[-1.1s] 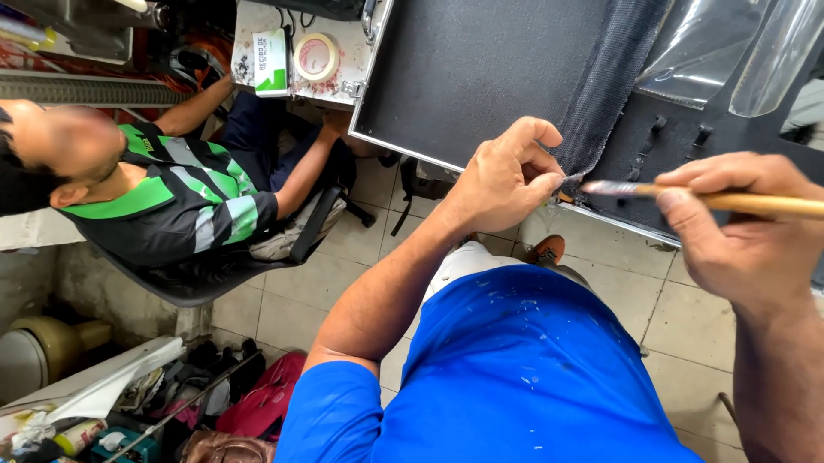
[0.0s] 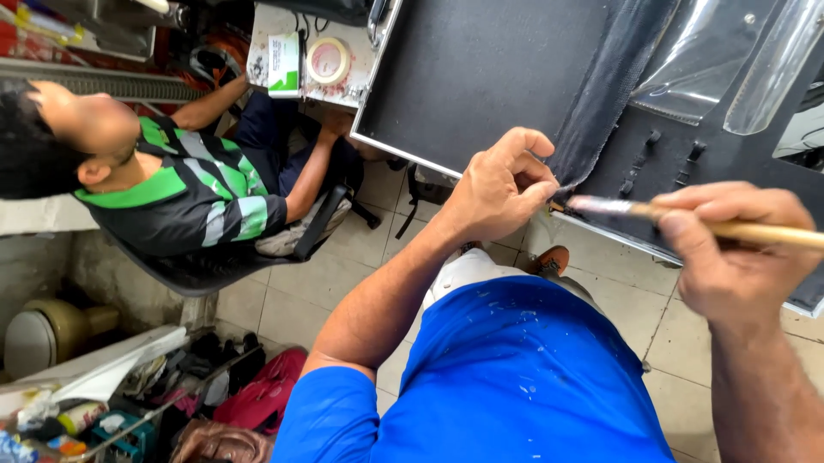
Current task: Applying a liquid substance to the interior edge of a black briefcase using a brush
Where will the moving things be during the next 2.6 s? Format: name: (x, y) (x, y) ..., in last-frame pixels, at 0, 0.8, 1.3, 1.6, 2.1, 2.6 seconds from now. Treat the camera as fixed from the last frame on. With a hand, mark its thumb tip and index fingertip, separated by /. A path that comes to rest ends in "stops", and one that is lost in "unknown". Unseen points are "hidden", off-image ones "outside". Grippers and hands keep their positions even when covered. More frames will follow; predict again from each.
wooden-handled paintbrush: (715, 225) (748, 300) (683, 242) (673, 241) (674, 250) (668, 253)
left hand: (546, 187)/(546, 158) (556, 218)/(561, 182) (544, 205)/(523, 179) (546, 205)/(524, 176) (544, 206)/(525, 174) (558, 213)/(554, 189)
right hand: (658, 212)/(696, 215) (805, 333)/(791, 315) (737, 269)/(734, 239) (726, 268)/(725, 239) (729, 279)/(725, 252) (718, 283)/(716, 255)

